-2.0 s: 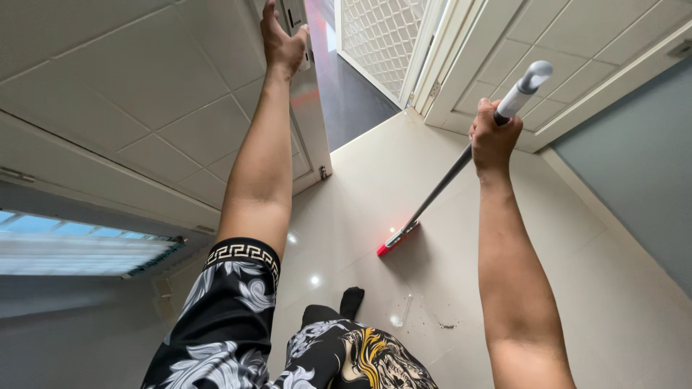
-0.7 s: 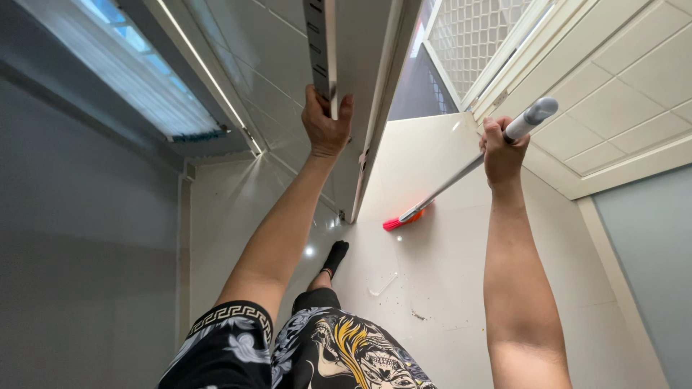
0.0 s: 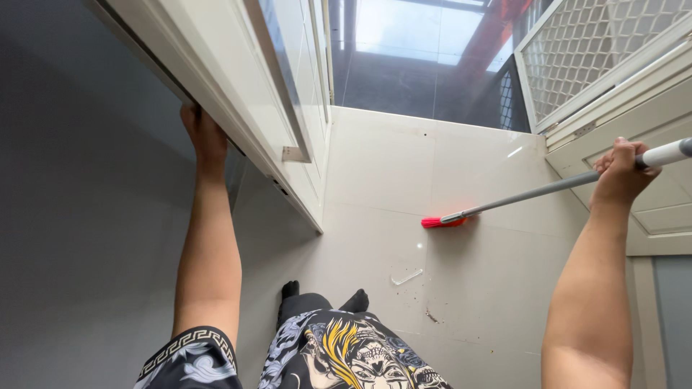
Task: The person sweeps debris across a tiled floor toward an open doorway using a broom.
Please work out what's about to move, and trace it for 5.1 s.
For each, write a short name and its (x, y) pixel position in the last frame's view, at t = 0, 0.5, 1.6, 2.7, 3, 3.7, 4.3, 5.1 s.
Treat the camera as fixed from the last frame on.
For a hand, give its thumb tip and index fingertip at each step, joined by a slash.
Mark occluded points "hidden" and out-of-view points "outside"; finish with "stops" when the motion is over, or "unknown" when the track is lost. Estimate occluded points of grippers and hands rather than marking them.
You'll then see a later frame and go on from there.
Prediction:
broom with grey handle and pink-orange bristles: (541, 191) (473, 179) (442, 188) (441, 185) (424, 149) (382, 130) (393, 111) (425, 145)
white panelled door with long metal handle: (265, 97) (213, 83) (215, 90) (212, 63) stops
left hand: (210, 93)/(220, 117) (80, 126)/(73, 87) (111, 99)/(65, 88) (417, 195)/(421, 169) (408, 153)/(411, 147) (379, 140)/(381, 143) (385, 122)/(392, 122) (415, 162)/(419, 158)
right hand: (618, 143)/(618, 159) (509, 122)/(510, 131) (469, 138)/(469, 151) (501, 182)/(497, 201) (470, 151)/(465, 160) (403, 150)/(402, 151) (419, 138)/(417, 138) (491, 171)/(496, 169)

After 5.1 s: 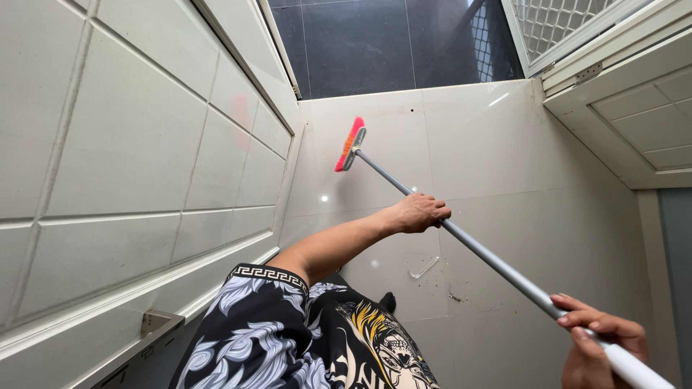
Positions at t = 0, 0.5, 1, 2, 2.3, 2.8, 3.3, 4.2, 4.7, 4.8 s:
broom with grey handle and pink-orange bristles: (454, 230) (431, 217) (497, 274) (485, 345) outside (449, 252) (444, 216) (426, 248) (432, 250) (447, 281)
left hand: (437, 224)/(439, 216) (411, 205)/(415, 203) (475, 257)/(480, 253) (468, 329)/(487, 308) outside (437, 238)/(441, 237) (430, 210)/(431, 212) (419, 245)/(411, 241) (423, 250)/(417, 245) (440, 282)/(434, 276)
right hand: (567, 322)/(576, 327) (503, 274)/(499, 272) outside outside outside (489, 353)/(486, 344) (469, 291)/(467, 287) (478, 363)/(474, 361) (486, 335)/(472, 338) (506, 378)/(491, 382)

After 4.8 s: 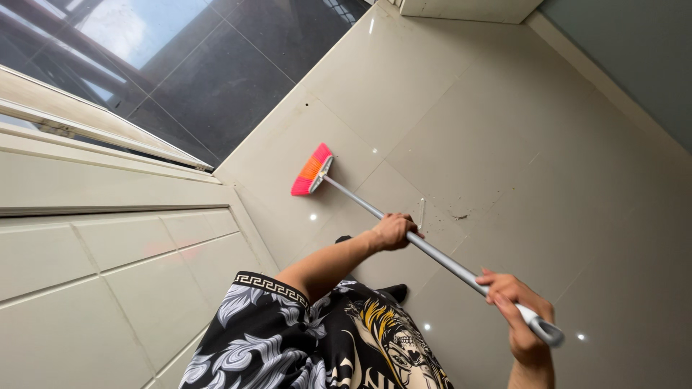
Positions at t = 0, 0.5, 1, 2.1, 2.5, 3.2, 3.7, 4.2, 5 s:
broom with grey handle and pink-orange bristles: (418, 242) (471, 286) (362, 227) (428, 298) (500, 325) (457, 351) (476, 374) outside outside
left hand: (421, 240)/(415, 237) (464, 290)/(454, 281) (358, 224)/(356, 224) (420, 278)/(410, 279) (488, 306)/(473, 306) (442, 328)/(437, 324) (467, 334)/(454, 334) outside (532, 359)/(541, 352)
right hand: (504, 298)/(497, 309) outside (446, 277)/(443, 282) (544, 345)/(542, 352) outside outside outside outside outside

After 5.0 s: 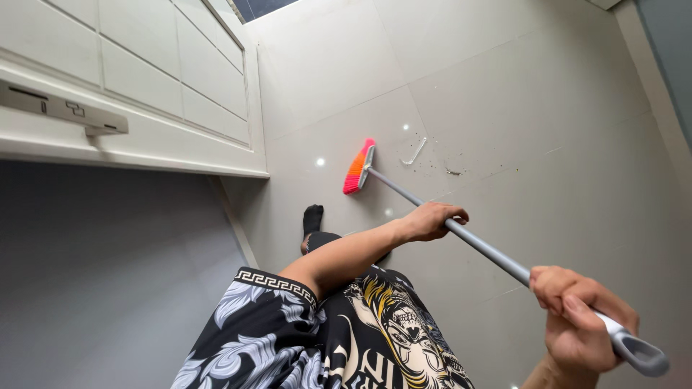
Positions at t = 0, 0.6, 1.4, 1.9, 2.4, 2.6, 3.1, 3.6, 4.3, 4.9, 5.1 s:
broom with grey handle and pink-orange bristles: (463, 232) (421, 256) (470, 246) (436, 219) (448, 196) (465, 197) (478, 130) (455, 208) (360, 314) (443, 222) (472, 194)
left hand: (451, 226)/(463, 220) (413, 248)/(404, 248) (475, 235)/(467, 231) (426, 209)/(426, 208) (439, 197)/(444, 196) (461, 199)/(461, 200) (469, 145)/(443, 149) (453, 246)/(433, 227) (416, 289)/(394, 288) (538, 221)/(493, 203) (573, 195)/(524, 170)
right hand: (580, 311)/(573, 323) (561, 288)/(556, 295) (585, 328)/(591, 334) (570, 265)/(567, 277) (548, 232)/(549, 245) (555, 240)/(560, 256) (501, 202)/(514, 189) (402, 242)/(425, 239) (344, 320)/(351, 322) (419, 217)/(424, 222) (447, 187)/(450, 193)

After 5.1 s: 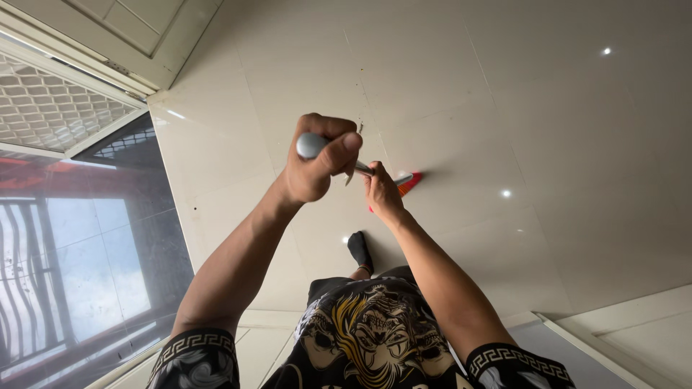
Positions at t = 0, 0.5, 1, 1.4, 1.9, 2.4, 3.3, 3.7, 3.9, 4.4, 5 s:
broom with grey handle and pink-orange bristles: (365, 170) (397, 165) (515, 162) (439, 104) (489, 106) (550, 60) outside outside outside outside outside
left hand: (358, 138)/(335, 165) (327, 132)/(323, 161) (492, 141)/(495, 158) (447, 53)/(443, 99) (448, 86)/(429, 114) (558, 40)/(548, 54) outside outside outside outside outside
right hand: (362, 171)/(369, 168) (416, 182)/(421, 171) (514, 172)/(515, 167) (425, 125)/(429, 120) (471, 131)/(475, 122) (542, 81)/(538, 75) (507, 39)/(507, 28) (606, 11)/(606, 7) (591, 9)/(591, 6) (496, 6)/(498, 1) outside

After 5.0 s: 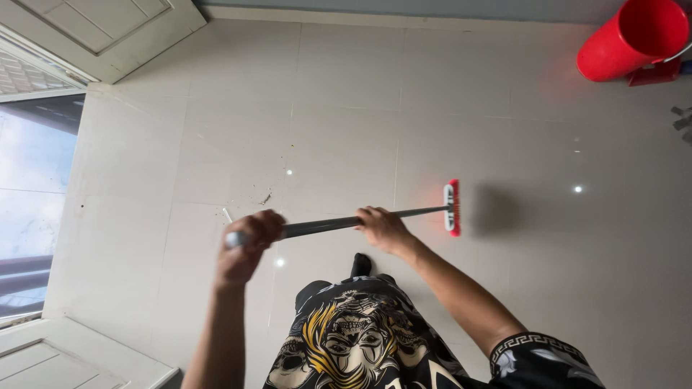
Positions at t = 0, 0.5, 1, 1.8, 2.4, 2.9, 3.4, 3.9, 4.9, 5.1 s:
broom with grey handle and pink-orange bristles: (348, 223) (393, 218) (262, 235) (286, 231) (335, 222) (253, 194) (424, 168) (461, 146) (297, 253) (368, 246)
left hand: (241, 251)/(253, 254) (336, 225)/(345, 242) (146, 274)/(165, 302) (157, 245)/(172, 264) (274, 239)/(273, 255) (127, 205)/(144, 241) (371, 153)/(374, 174) (442, 148)/(448, 161) (173, 317)/(194, 326) (284, 261)/(296, 278)
right hand: (353, 228)/(359, 218) (403, 221)/(404, 218) (281, 235)/(282, 225) (308, 236)/(315, 228) (354, 223)/(354, 216) (272, 205)/(277, 195) (427, 183)/(430, 178) (462, 157)/(459, 153) (317, 250)/(320, 241) (374, 246)/(382, 240)

